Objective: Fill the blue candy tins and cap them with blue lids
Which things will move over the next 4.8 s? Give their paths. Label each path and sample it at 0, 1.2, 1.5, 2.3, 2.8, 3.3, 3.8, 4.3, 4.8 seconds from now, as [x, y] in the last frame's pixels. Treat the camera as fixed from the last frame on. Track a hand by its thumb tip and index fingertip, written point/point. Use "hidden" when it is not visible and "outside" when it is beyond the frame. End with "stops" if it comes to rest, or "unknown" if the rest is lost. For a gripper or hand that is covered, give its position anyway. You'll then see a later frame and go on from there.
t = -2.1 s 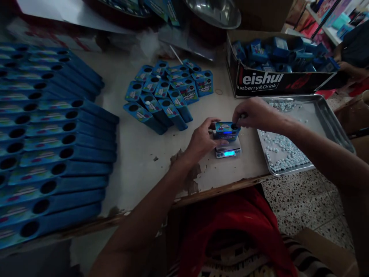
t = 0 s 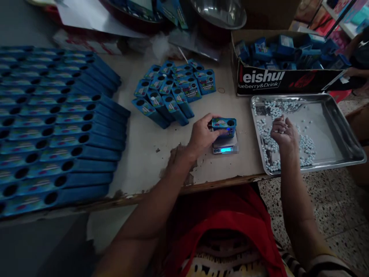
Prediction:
blue candy tin: [224, 127] [269, 121] [232, 125] [223, 131] [223, 131] [223, 131] [226, 128] [258, 123] [233, 124]
left hand: [227, 131]/[221, 119] [272, 128]/[270, 116] [238, 129]/[230, 118] [205, 131]/[198, 123] [206, 131]/[200, 121] [211, 138]/[206, 123] [229, 135]/[225, 126] [248, 125]/[259, 120] [238, 129]/[229, 119]
right hand: [284, 112]/[283, 119] [316, 102]/[307, 114] [291, 124]/[290, 128] [287, 123]/[290, 128] [271, 124]/[273, 124] [250, 118]/[253, 117] [271, 108]/[274, 114] [272, 118]/[265, 124] [274, 120]/[271, 123]

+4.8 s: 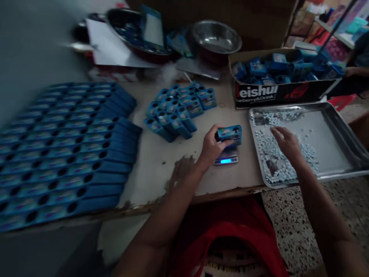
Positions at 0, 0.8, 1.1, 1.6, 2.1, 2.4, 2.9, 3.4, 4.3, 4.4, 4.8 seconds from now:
blue candy tin: [229, 135] [220, 144] [220, 144] [220, 144] [224, 142] [244, 135] [252, 131] [245, 128] [105, 81] [116, 102] [115, 115]
left hand: [234, 140]/[226, 131] [214, 142]/[206, 132] [199, 138]/[194, 131] [218, 141]/[216, 128] [222, 149]/[221, 134] [235, 135]/[243, 130] [244, 132]/[254, 127] [243, 132]/[244, 125] [112, 82]/[103, 68] [118, 92]/[106, 88] [128, 112]/[118, 105]
right hand: [269, 130]/[268, 132] [264, 132]/[265, 129] [262, 133]/[263, 129] [261, 135]/[260, 130] [261, 134]/[259, 130] [260, 121]/[254, 131] [258, 133]/[256, 132] [270, 123]/[267, 120] unknown

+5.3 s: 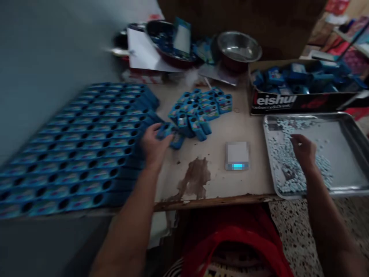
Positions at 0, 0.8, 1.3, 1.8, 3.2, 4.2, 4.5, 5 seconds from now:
blue candy tin: [169, 134] [236, 150] stops
handful of small white candies: hidden hidden [310, 148] [307, 149] [284, 126] hidden hidden hidden
left hand: [176, 135]/[164, 126] [228, 158]/[228, 139] [209, 157]/[209, 147] [219, 158]/[218, 147] [213, 165]/[211, 157] [193, 235]/[200, 233] [199, 234]/[205, 228] [171, 199]/[175, 193]
right hand: [292, 140]/[291, 137] [278, 165]/[275, 150] [310, 136]/[307, 141] [311, 138]/[314, 139] [285, 106]/[289, 121] [286, 144]/[284, 153] [283, 149]/[279, 156] [284, 150]/[289, 156]

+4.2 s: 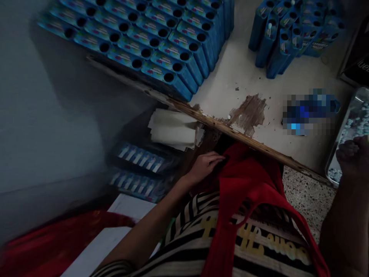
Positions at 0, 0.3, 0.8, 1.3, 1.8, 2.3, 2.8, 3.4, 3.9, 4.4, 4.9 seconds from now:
left hand: [221, 160]/[225, 162] [223, 162]/[229, 161] [224, 120]/[226, 118] [227, 122]/[224, 124] [312, 104]/[309, 104] [311, 86]/[307, 86] [322, 109]/[320, 105] [303, 85]/[300, 82] [294, 98]/[303, 83] [303, 108]/[315, 87] [303, 107]/[311, 89]
right hand: [362, 136]/[357, 143] [356, 139]/[354, 143] outside [366, 149]/[368, 152] [354, 124]/[345, 126] [333, 109]/[328, 107] [364, 102]/[367, 108] [356, 87]/[357, 99] [345, 93]/[347, 101] [332, 104]/[328, 108] [336, 102]/[322, 102]

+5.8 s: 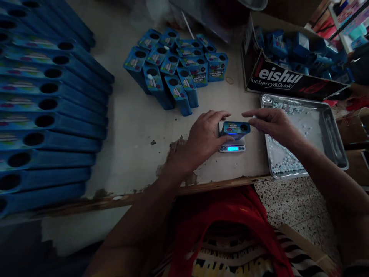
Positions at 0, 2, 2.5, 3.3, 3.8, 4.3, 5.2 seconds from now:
bunch of blue candy tins: [175, 67] [176, 68] [187, 86] [196, 94] stops
left hand: [232, 135]/[232, 115] [145, 15]/[164, 37] unknown

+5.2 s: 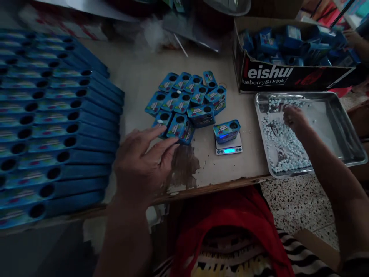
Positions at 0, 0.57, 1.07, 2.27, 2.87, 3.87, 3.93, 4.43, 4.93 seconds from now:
blue candy tin: [227, 132] [227, 132] [227, 132] [227, 132] [227, 132] [231, 128] [236, 127] [82, 17] [102, 77]
left hand: [175, 146]/[180, 141] [193, 151]/[201, 143] [190, 154]/[195, 149] [232, 124]/[225, 107] [234, 133]/[233, 112] [234, 135]/[232, 123] [235, 134]/[235, 125] [102, 3]/outside [104, 61]/[94, 54]
right hand: [280, 109]/[285, 113] [257, 121]/[259, 120] [229, 115]/[233, 119] [269, 105]/[269, 104] [275, 103]/[278, 111] [246, 102]/[246, 112] [257, 99]/[257, 108] [264, 109]/[262, 112] [261, 110]/[260, 112]

